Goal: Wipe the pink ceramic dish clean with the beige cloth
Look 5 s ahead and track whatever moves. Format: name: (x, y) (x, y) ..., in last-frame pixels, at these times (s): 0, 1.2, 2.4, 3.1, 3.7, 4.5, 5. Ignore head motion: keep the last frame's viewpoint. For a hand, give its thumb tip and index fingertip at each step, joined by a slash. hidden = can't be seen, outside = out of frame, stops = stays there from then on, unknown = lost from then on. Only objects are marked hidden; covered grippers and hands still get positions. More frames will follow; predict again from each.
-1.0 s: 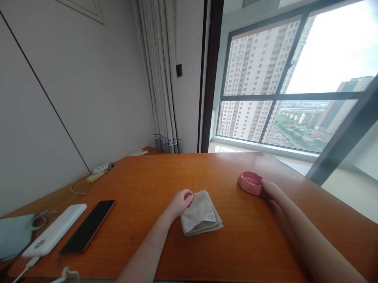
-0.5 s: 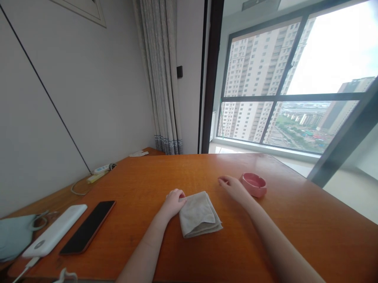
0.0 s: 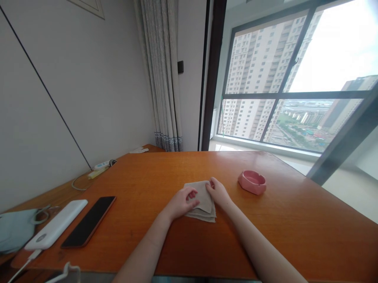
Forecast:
beige cloth: (200, 201) (189, 193) (191, 195) (190, 194) (189, 194) (199, 191) (202, 194)
left hand: (198, 201)/(197, 194) (175, 208)/(183, 198) (163, 190)/(163, 192) (166, 188)/(164, 191) (167, 189)/(165, 189) (204, 199)/(206, 189) (197, 211)/(199, 191)
right hand: (207, 185)/(209, 187) (208, 212)/(200, 196) (216, 208)/(218, 209) (211, 202)/(208, 199) (200, 203)/(198, 200) (203, 184)/(198, 184) (208, 194)/(210, 179)

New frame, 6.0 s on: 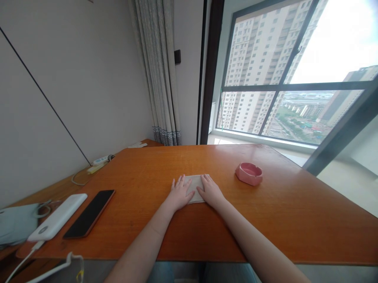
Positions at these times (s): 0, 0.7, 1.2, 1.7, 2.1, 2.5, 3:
beige cloth: (196, 189) (199, 188) (201, 188) (197, 189) (220, 195) (224, 196) (272, 193)
right hand: (199, 186)/(202, 176) (209, 177)/(208, 176) (212, 177)/(210, 174) (197, 186)/(199, 177) (222, 199)/(218, 190) (219, 200)/(213, 200) (285, 210)/(273, 198)

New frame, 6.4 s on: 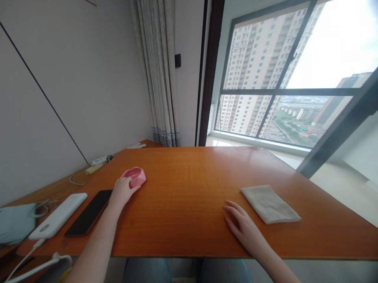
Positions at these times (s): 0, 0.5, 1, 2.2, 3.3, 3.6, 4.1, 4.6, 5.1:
pink ceramic dish: (134, 178) (135, 179) (134, 181) (134, 181) (134, 181) (134, 181) (136, 179) (150, 177) (193, 189)
beige cloth: (269, 204) (270, 203) (233, 211) (118, 214) stops
left hand: (140, 185)/(135, 181) (140, 188)/(135, 182) (186, 207)/(191, 211) (133, 212)/(134, 202) (192, 200)/(193, 201) (190, 199)/(192, 200) (141, 179)/(137, 175) (155, 185)/(154, 185) (195, 200)/(195, 199)
right hand: (228, 218)/(223, 210) (251, 211)/(251, 203) (225, 213)/(222, 215) (202, 225)/(198, 231) (192, 195)/(192, 197) (192, 194)/(192, 197) (193, 194)/(192, 197) (194, 186)/(193, 188) (199, 184)/(195, 177)

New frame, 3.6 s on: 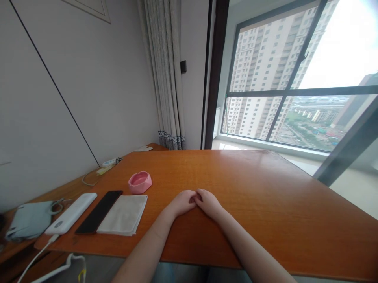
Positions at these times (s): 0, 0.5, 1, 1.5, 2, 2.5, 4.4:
pink ceramic dish: (140, 182) (142, 180) (155, 178) (197, 192) (198, 191) (198, 191) (194, 188)
beige cloth: (124, 214) (124, 214) (124, 214) (124, 214) (124, 214) (124, 214) (193, 186)
left hand: (195, 202)/(197, 203) (147, 180)/(143, 176) (160, 186)/(159, 187) (200, 204)/(199, 202) (202, 205)/(200, 201) (187, 184)/(191, 182) (198, 199)/(193, 177)
right hand: (197, 197)/(197, 200) (198, 197)/(197, 200) (199, 189)/(197, 191) (204, 186)/(200, 180) (206, 187)/(201, 182) (149, 193)/(148, 180) (192, 192)/(193, 191)

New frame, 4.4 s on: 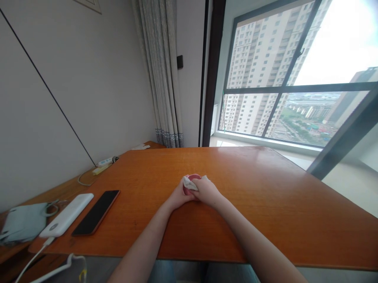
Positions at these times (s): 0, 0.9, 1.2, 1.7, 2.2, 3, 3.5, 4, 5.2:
pink ceramic dish: (193, 186) (186, 181) (187, 179) (187, 182) (184, 181) (187, 181) (184, 183) (189, 181) (188, 177)
beige cloth: (191, 184) (188, 181) (190, 181) (208, 162) (190, 180) (192, 180) (189, 183) (192, 183) (191, 179)
left hand: (197, 197)/(191, 175) (175, 173)/(191, 176) (184, 177)/(184, 173) (182, 177)/(182, 173) (179, 177)/(180, 172) (183, 179)/(180, 174) (180, 177)/(185, 173) stops
right hand: (191, 190)/(191, 189) (187, 190)/(188, 189) (188, 190)/(188, 190) (209, 170)/(205, 166) (192, 190)/(187, 188) (184, 192)/(187, 189) (184, 193)/(189, 189) (183, 190)/(187, 190) (186, 187)/(188, 187)

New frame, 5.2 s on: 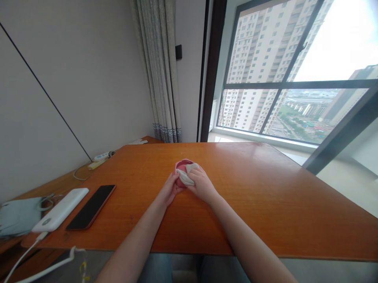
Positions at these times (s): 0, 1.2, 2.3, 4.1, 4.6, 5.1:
right hand: (183, 182)/(185, 182) (184, 190)/(183, 187) (184, 186)/(185, 184) (185, 186)/(188, 186) (185, 187)/(185, 186) (187, 188)/(187, 186)

